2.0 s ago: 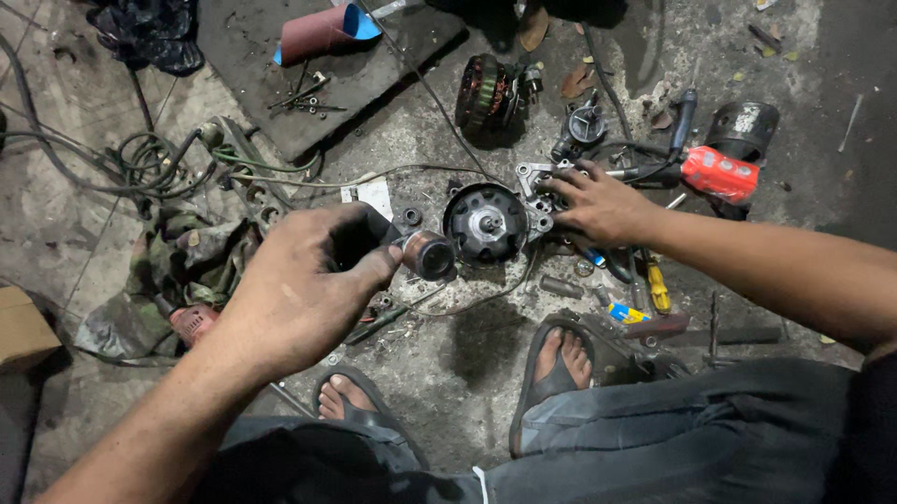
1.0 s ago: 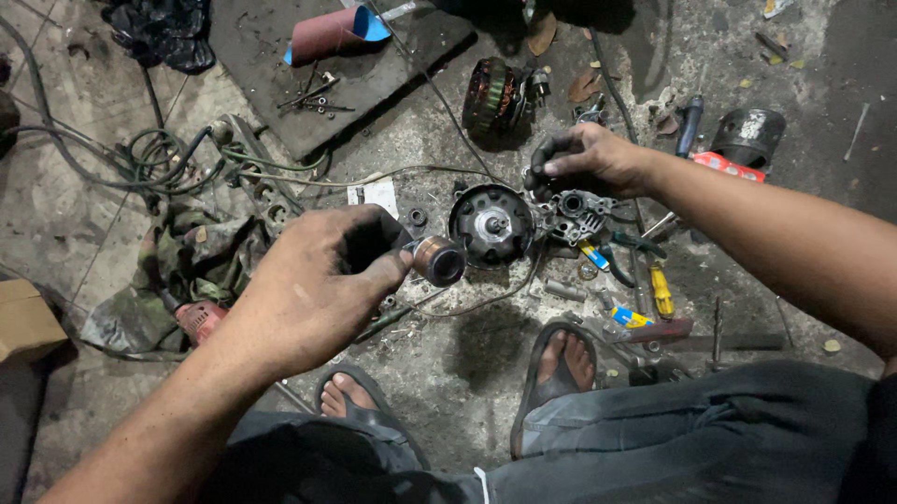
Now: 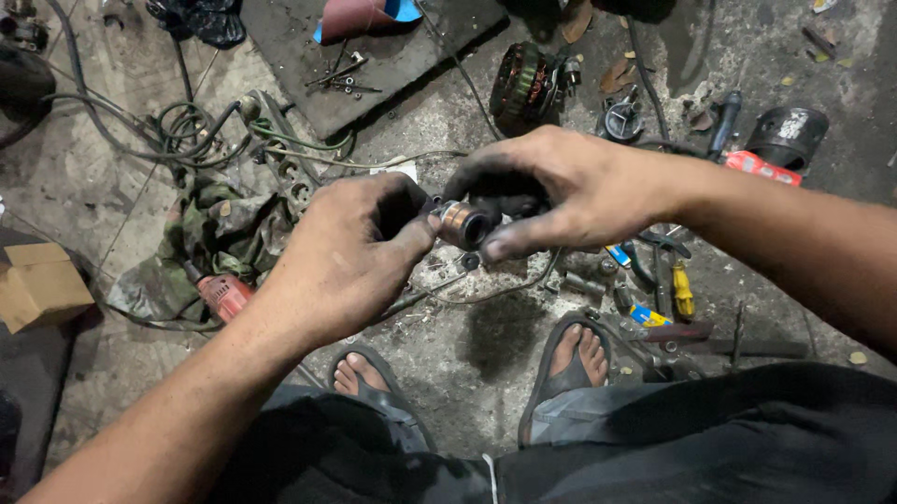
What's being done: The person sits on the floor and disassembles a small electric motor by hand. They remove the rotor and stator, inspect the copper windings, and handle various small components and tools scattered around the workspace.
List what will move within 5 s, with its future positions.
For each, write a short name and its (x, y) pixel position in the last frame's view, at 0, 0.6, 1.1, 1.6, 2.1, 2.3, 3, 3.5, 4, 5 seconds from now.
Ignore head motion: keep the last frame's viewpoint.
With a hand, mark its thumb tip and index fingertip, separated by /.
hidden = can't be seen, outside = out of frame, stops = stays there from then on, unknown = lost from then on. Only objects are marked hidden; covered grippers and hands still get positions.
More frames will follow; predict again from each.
small copper slip ring cylinder: (464, 224) hidden hidden (558, 262) stops
stator ring with copper windings: (530, 87) (530, 87) (530, 87) (522, 78) (510, 88) (493, 72) hidden hidden hidden hidden
left hand: (433, 225)/(410, 234) (445, 229)/(426, 240) (451, 244)/(431, 249) (426, 254)/(415, 246) (399, 260)/(390, 254) (380, 248)/(368, 242) (397, 229)/(158, 29) (359, 244)/(42, 18) (361, 251)/(65, 25) (378, 263)/(113, 40)
right hand: (490, 254)/(454, 200) (617, 229)/(629, 218) (587, 271)/(589, 262) (533, 68)/(567, 29) (517, 72)/(545, 55) (520, 48)/(559, 38) (370, 67)/(360, 11) outside outside (410, 78)/(404, 24)

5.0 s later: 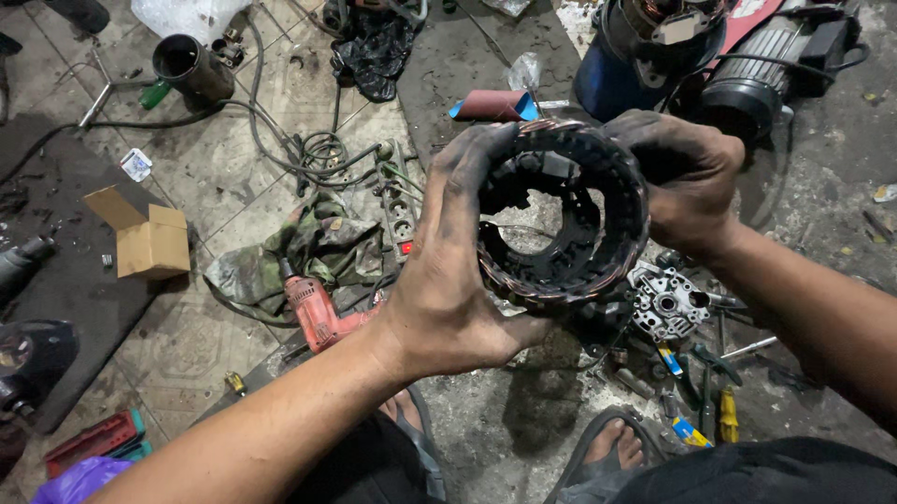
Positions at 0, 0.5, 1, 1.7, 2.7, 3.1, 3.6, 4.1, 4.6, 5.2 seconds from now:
stator ring with copper windings: (561, 213) (553, 212) (553, 216) (562, 230) (572, 262) (601, 293) (605, 292) (599, 284) (602, 288) (586, 283)
left hand: (549, 307)/(492, 128) (552, 301)/(482, 133) (554, 309)/(488, 134) (529, 329)/(504, 244) (523, 356)/(540, 252) (525, 352)/(521, 295) (524, 350)/(510, 301) (533, 345)/(509, 297) (534, 349)/(523, 296) (520, 369)/(516, 277)
right hand: (597, 182)/(607, 148) (598, 191)/(607, 151) (612, 178)/(610, 152) (600, 196)/(606, 175) (615, 203)/(592, 164) (614, 216)/(590, 177) (618, 223)/(592, 178) (606, 215)/(586, 195) (601, 222)/(584, 194) (624, 191)/(602, 184)

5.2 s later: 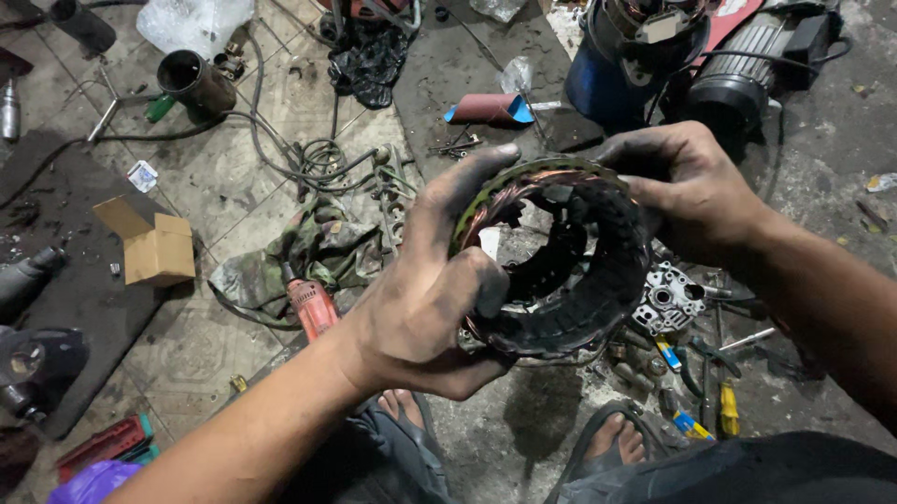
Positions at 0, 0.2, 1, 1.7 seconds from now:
stator ring with copper windings: (554, 259) (563, 261) (509, 210) (472, 190)
left hand: (508, 355)/(487, 254) (522, 364)/(517, 253) (502, 312)/(469, 156) (406, 240)/(426, 158)
right hand: (607, 184)/(588, 179) (598, 201)/(577, 194) (592, 182)/(579, 191) (572, 218)/(568, 196)

